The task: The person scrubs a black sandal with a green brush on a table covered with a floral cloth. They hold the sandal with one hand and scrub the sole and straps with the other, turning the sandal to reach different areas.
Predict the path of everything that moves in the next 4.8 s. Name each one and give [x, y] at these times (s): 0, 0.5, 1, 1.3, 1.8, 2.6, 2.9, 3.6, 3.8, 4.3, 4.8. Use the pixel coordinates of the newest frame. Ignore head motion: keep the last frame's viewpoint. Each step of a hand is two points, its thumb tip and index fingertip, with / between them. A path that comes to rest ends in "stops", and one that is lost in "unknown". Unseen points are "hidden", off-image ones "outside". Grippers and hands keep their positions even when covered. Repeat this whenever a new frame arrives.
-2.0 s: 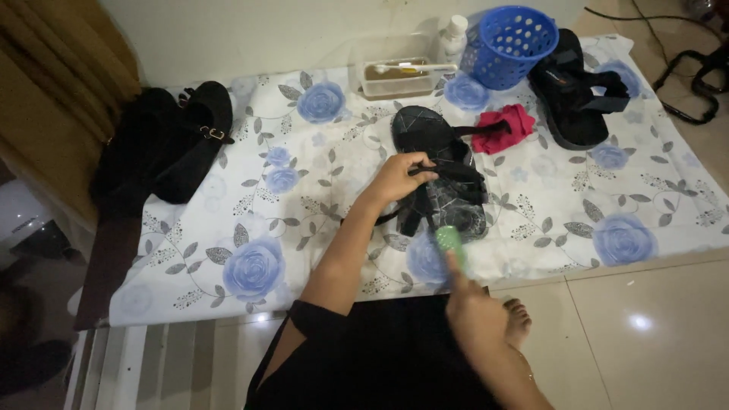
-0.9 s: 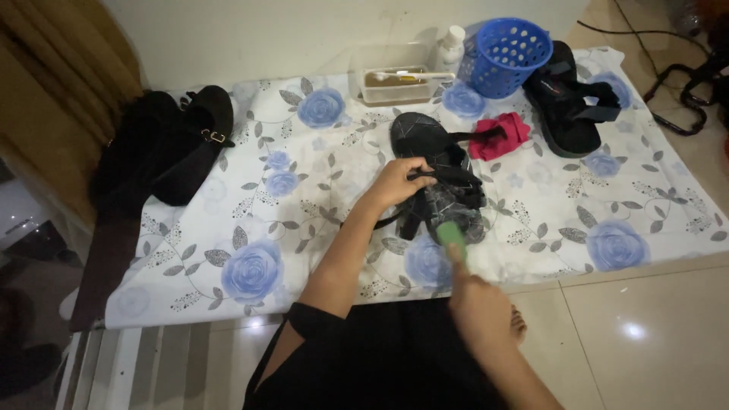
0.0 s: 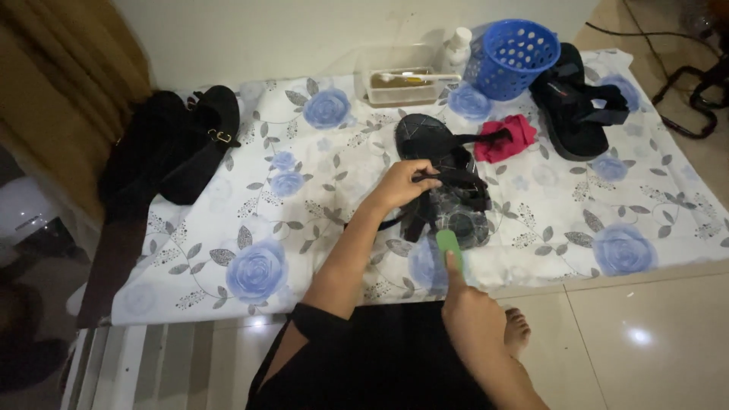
green scrub brush: [450, 249] [448, 240] [453, 250] [447, 214] [452, 230] [465, 215] [477, 242] [453, 239] [462, 223] [447, 240] [459, 242]
right hand: [460, 300]/[452, 254] [454, 288]/[448, 246] [463, 297]/[454, 255] [451, 255]/[442, 217] [454, 270]/[448, 234] [468, 247]/[463, 213] [482, 285]/[480, 262] [469, 285]/[455, 244] [470, 258]/[465, 233] [463, 285]/[447, 247] [469, 291]/[460, 258]

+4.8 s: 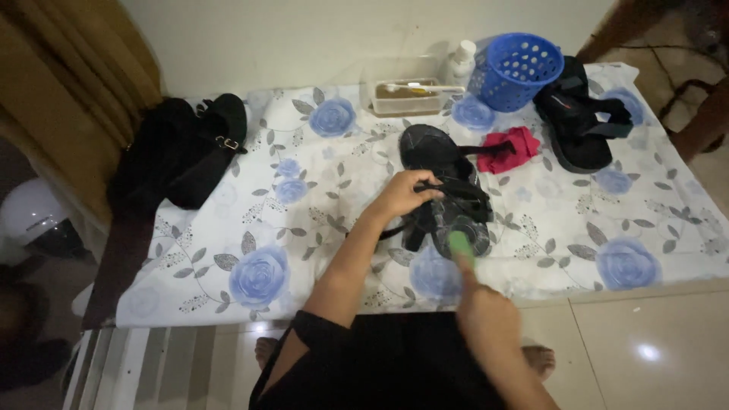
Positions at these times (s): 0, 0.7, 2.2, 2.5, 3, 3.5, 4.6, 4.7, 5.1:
green scrub brush: [461, 249] [451, 220] [445, 220] [447, 245] [448, 245] [472, 240] [486, 231] [485, 227] [489, 235]
right hand: [471, 299]/[462, 266] [454, 260]/[450, 223] [450, 257]/[447, 229] [457, 293]/[448, 252] [461, 295]/[451, 250] [480, 283]/[470, 247] [497, 263]/[487, 230] [494, 260]/[489, 228] [486, 272]/[483, 240]

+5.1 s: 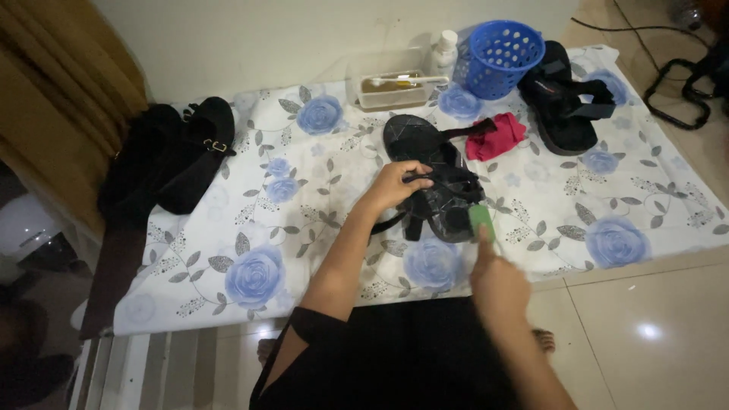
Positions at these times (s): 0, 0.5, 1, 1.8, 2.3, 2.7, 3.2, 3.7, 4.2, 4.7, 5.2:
green scrub brush: [482, 224] [449, 233] [506, 240] [493, 262] [510, 259] [514, 213] [464, 240] [463, 219] [487, 222] [417, 219] [418, 204]
black strappy sandal: [433, 178] [435, 179] [433, 183] [470, 213] [447, 208] [452, 207] [441, 196] [435, 196] [431, 205] [419, 221] [421, 220]
left hand: [432, 184]/[423, 180] [431, 185]/[425, 183] [446, 172]/[446, 163] [452, 258]/[440, 231] [355, 197]/[354, 171] [419, 198]/[383, 187] [379, 151]/[386, 153] [378, 144]/[383, 144] [390, 136]/[388, 125] [430, 193]/[398, 145] [393, 191]/[393, 160]
right hand: [481, 261]/[477, 230] [462, 267]/[452, 243] [513, 260]/[511, 237] [502, 289]/[498, 262] [518, 285]/[514, 261] [518, 236]/[517, 215] [477, 264]/[467, 241] [474, 248]/[468, 221] [502, 255]/[496, 225] [435, 237]/[429, 233] [440, 221]/[436, 218]

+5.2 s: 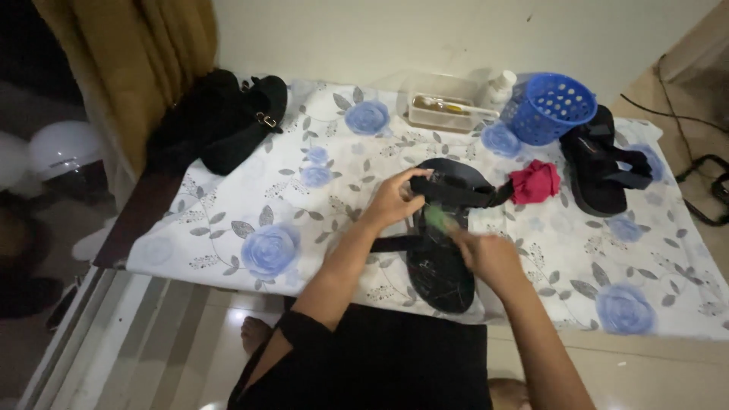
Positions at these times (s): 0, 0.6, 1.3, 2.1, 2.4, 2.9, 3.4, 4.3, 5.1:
green scrub brush: [442, 221] [442, 208] [453, 241] [468, 213] [468, 249] [447, 214] [441, 219] [448, 184] [458, 215]
right hand: [459, 243]/[456, 239] [453, 227]/[451, 222] [474, 263]/[466, 257] [476, 224]/[469, 210] [476, 272]/[469, 263] [452, 227]/[447, 228] [445, 245]/[444, 244] [452, 212]/[453, 215] [457, 243]/[457, 223]

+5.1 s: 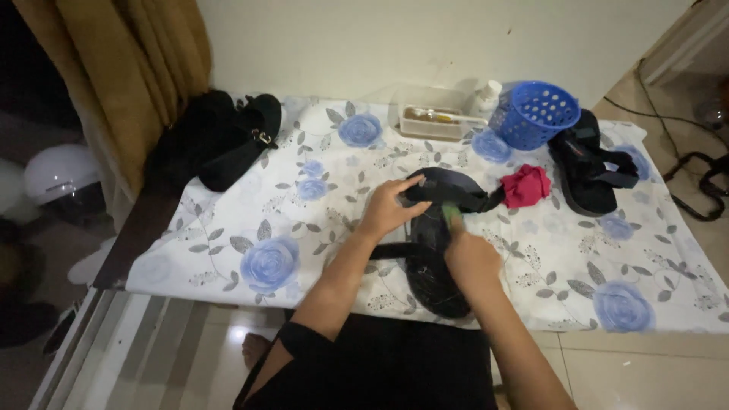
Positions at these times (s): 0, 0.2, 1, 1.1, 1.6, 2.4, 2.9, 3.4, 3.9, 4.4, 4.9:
green scrub brush: [453, 219] [451, 222] [442, 238] [454, 243] [464, 259] [461, 219] [467, 218] [453, 227] [452, 240] [457, 254] [500, 251]
right hand: [454, 247]/[453, 227] [448, 209]/[446, 217] [450, 260]/[444, 253] [472, 267]/[467, 260] [482, 277]/[472, 274] [469, 240]/[463, 233] [475, 239]/[473, 237] [470, 249]/[466, 245] [466, 260]/[464, 257] [471, 270]/[467, 271] [508, 282]/[507, 254]

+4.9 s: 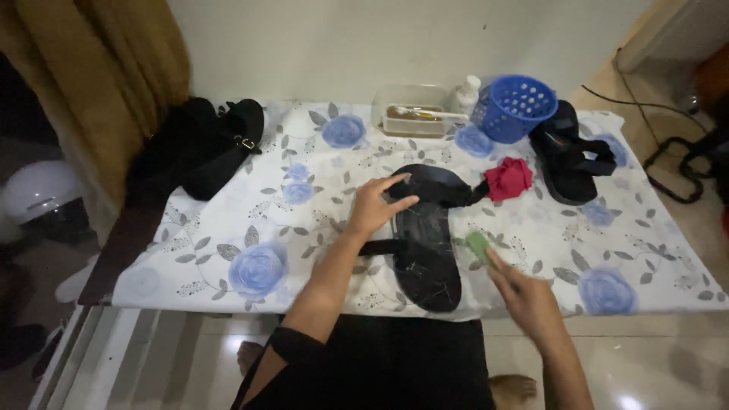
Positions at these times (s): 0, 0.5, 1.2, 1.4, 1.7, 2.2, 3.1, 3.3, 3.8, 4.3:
green scrub brush: [482, 248] [420, 284] [422, 280] [412, 291] [428, 274] [425, 273] [428, 286] [427, 307] [437, 249] [439, 228]
right hand: [491, 278]/[489, 250] [439, 330]/[423, 279] [441, 315]/[421, 281] [424, 324]/[415, 293] [439, 292]/[424, 264] [428, 296]/[427, 270] [440, 313]/[436, 310] [449, 335]/[435, 311] [444, 272]/[438, 260] [446, 249]/[440, 234]

